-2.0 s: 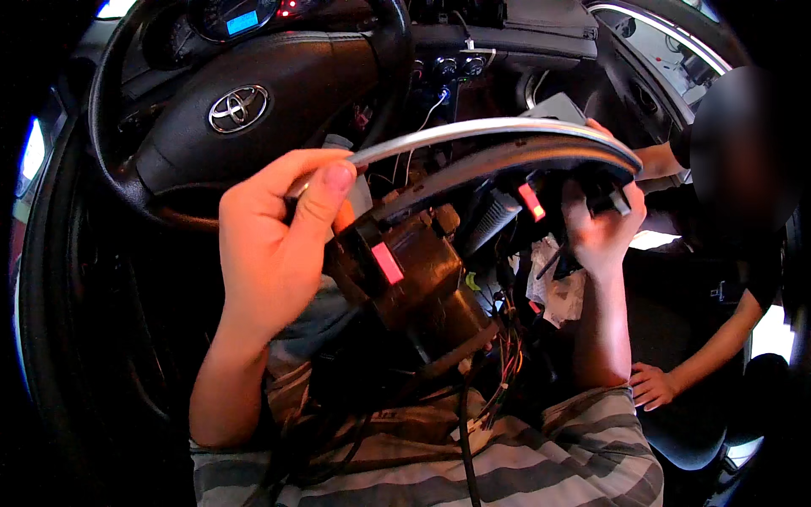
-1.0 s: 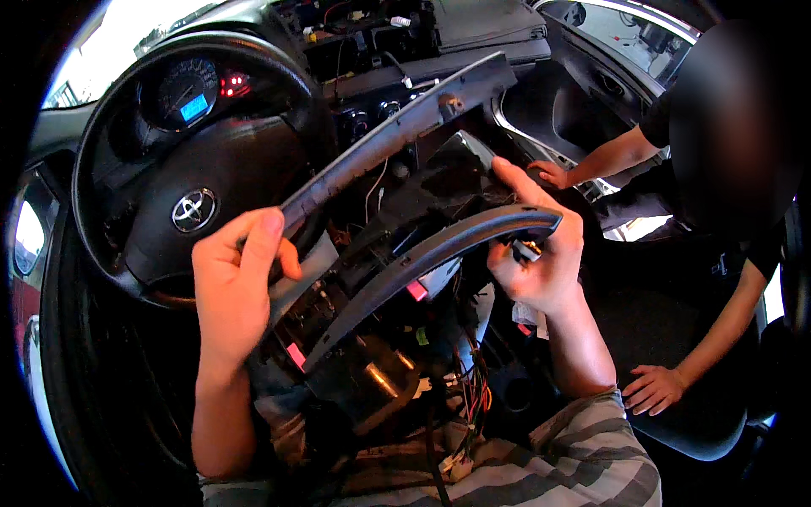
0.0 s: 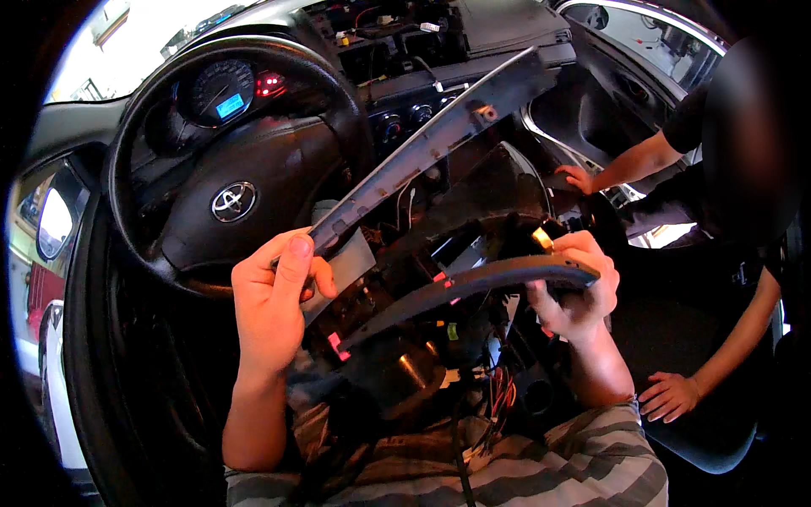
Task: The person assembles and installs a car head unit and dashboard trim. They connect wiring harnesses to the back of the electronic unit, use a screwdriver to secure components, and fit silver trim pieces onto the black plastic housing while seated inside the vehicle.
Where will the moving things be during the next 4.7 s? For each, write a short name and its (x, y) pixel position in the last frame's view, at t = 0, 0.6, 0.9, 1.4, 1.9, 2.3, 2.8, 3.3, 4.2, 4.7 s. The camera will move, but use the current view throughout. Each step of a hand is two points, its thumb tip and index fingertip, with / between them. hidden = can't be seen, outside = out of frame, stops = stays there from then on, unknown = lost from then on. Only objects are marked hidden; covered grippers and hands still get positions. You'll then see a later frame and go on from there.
curved silver trim strip: (422, 148) (445, 173) (441, 174) (426, 173) (431, 167) (435, 180) (458, 273) (434, 294) (465, 284) (454, 274)
head unit in black housing with pink clips: (444, 298) (425, 302) (423, 311) (432, 296) (422, 307) (430, 313) (479, 359) (491, 375) (458, 362) (463, 346)
dark-handled flat screwdriver: (549, 247) (551, 247) (548, 245) (528, 254) (548, 247) (570, 258) hidden hidden hidden (621, 303)
left hand: (300, 238)/(326, 235) (325, 251)/(346, 242) (323, 249)/(344, 239) (316, 250)/(335, 243) (307, 250)/(343, 238) (307, 265)/(346, 252) (365, 313)/(395, 301) (368, 328)/(401, 309) (369, 333)/(397, 312) (356, 345)/(385, 318)
right hand: (522, 278)/(549, 259) (526, 292)/(548, 285) (529, 292)/(547, 283) (518, 294)/(539, 275) (524, 297)/(549, 275) (533, 301)/(564, 286) (560, 335)/(588, 318) (555, 328)/(586, 307) (537, 270)/(572, 236) (538, 272)/(571, 238)

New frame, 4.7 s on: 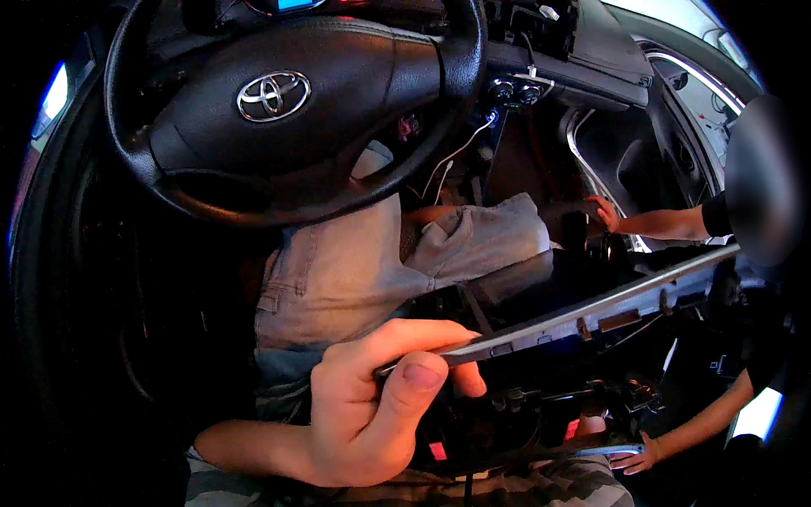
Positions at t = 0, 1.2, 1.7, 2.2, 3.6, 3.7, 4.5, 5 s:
curved silver trim strip: (596, 314) (594, 302) (558, 134) (590, 101) (589, 235) (592, 252) (385, 376) (307, 148)
head unit in black housing with pink clips: (532, 380) (527, 383) (500, 309) (484, 230) (477, 262) stops
dark-handled flat screwdriver: (663, 374) (673, 373) (715, 357) hidden hidden hidden (580, 369) (583, 373)
left hand: (438, 368)/(468, 331) (439, 344)/(464, 318) (387, 200)/(428, 210) (454, 116)/(465, 169) (474, 242)/(479, 239) (469, 267)/(476, 260) (222, 440)/(258, 384) (194, 255)/(216, 204)
right hand: (599, 313)/(641, 293) (574, 354)/(620, 336) (595, 335)/(629, 303) (542, 295)/(569, 237) (585, 292)/(600, 293) (583, 294)/(598, 295) (587, 311)/(599, 313) (604, 265)/(612, 285)

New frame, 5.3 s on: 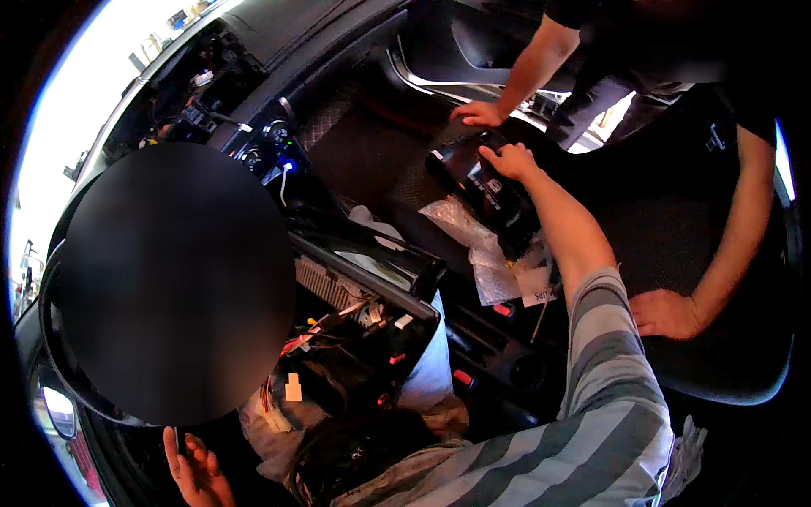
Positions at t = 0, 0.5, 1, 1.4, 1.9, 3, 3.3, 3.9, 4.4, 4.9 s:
curved silver trim strip: (190, 376) (226, 396) (112, 404) (85, 466) (134, 438) (149, 416) (151, 408) (125, 466) (163, 438) (160, 495)
Philips touchscreen head unit: (482, 186) (484, 208) (519, 140) (145, 138) (97, 403) (110, 428) (116, 452) (144, 488) (176, 479) (167, 466)
left hand: (177, 456)/(169, 423) (183, 466)/(181, 440) (147, 506)/(130, 481) outside outside (211, 466)/(211, 454) (218, 455)/(218, 450) outside (244, 483)/(240, 467) (198, 499)/(192, 488)
right hand: (478, 150)/(499, 159) (471, 145)/(469, 124) (523, 13)/(544, 45) outside (348, 153)/(282, 161) (381, 190)/(332, 181) (364, 195)/(317, 211) (233, 372)/(259, 379) (232, 442)/(245, 434) (214, 463)/(201, 440)

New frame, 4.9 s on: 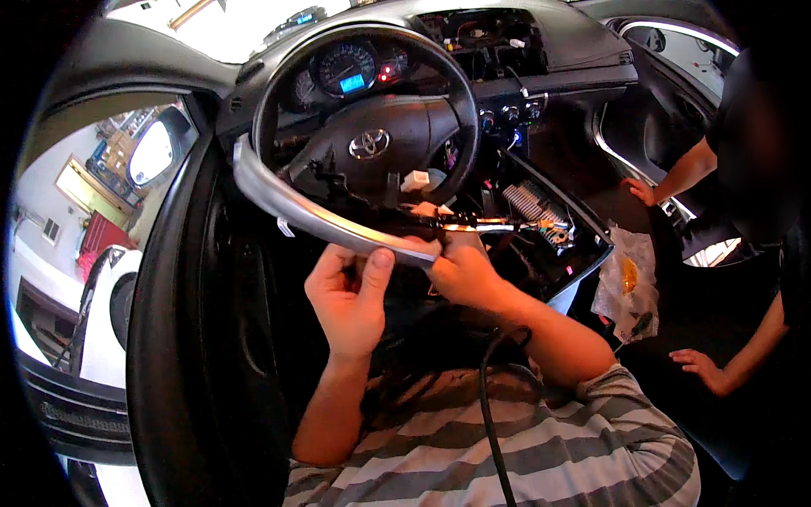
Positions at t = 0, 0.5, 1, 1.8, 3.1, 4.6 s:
curved silver trim strip: (323, 223) (351, 223) (370, 223) (381, 310) (402, 368) (388, 179)
Philips touchscreen head unit: (367, 209) (374, 253) (382, 258) (382, 279) (387, 320) (377, 243)
left hand: (386, 248)/(382, 239) (424, 259)/(424, 244) (430, 275)/(426, 287) (342, 306)/(288, 222) (328, 361)/(305, 329) (297, 173)/(301, 165)
right hand: (405, 245)/(398, 226) (434, 305)/(409, 249) (476, 256)/(450, 251) (528, 323)/(509, 315) (516, 346)/(535, 297) (486, 170)/(475, 153)

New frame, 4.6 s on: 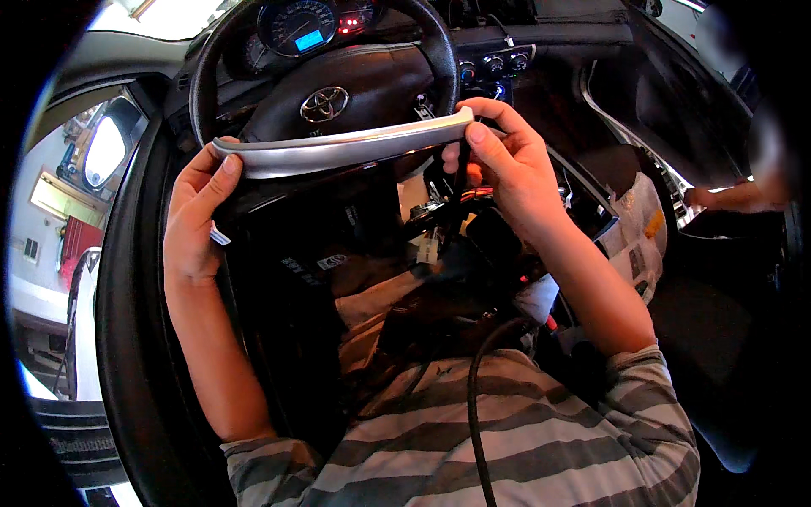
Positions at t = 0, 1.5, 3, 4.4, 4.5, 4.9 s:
curved silver trim strip: (345, 147) (350, 103) (407, 479) (425, 457) (421, 461) (431, 447)
Philips touchscreen head unit: (336, 228) (332, 200) (405, 417) (408, 385) (401, 384) (394, 375)
left hand: (232, 154)/(240, 142) (265, 109)/(277, 111) (358, 362)/(366, 331) (301, 365)/(315, 328) (275, 396)/(308, 376) (385, 452)/(380, 420)
right hand: (471, 129)/(456, 108) (442, 80)/(445, 69) (471, 446)/(464, 430) (495, 419)/(500, 420) (496, 408)/(495, 415) (503, 369)/(515, 359)

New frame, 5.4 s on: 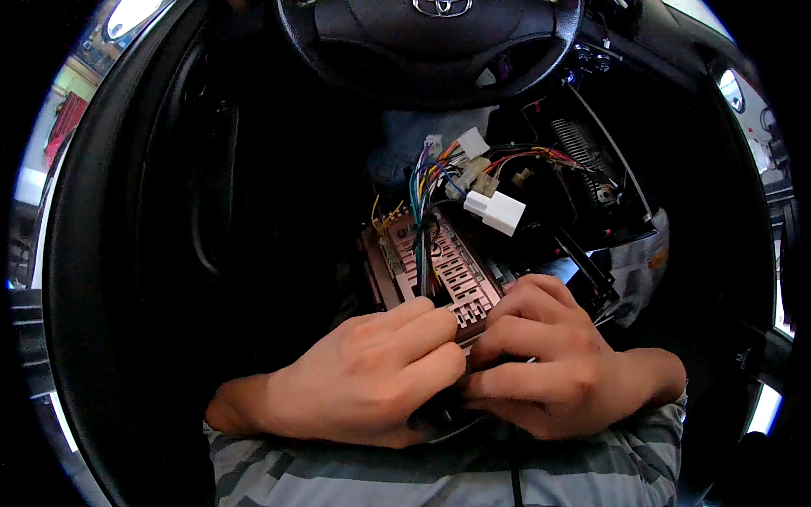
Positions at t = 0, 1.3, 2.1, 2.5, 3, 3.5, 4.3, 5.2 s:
curved silver trim strip: (456, 430) hidden hidden hidden (525, 376) (476, 424) (475, 419) (484, 418)
Philips touchscreen head unit: (437, 279) hidden hidden hidden (479, 294) (466, 284) (457, 276) (459, 277)
left hand: (426, 409)/(437, 374) (443, 405)/(424, 377) (437, 396)/(426, 366) (434, 397)/(421, 369) (462, 413)/(462, 367) (469, 422)/(468, 371) stops

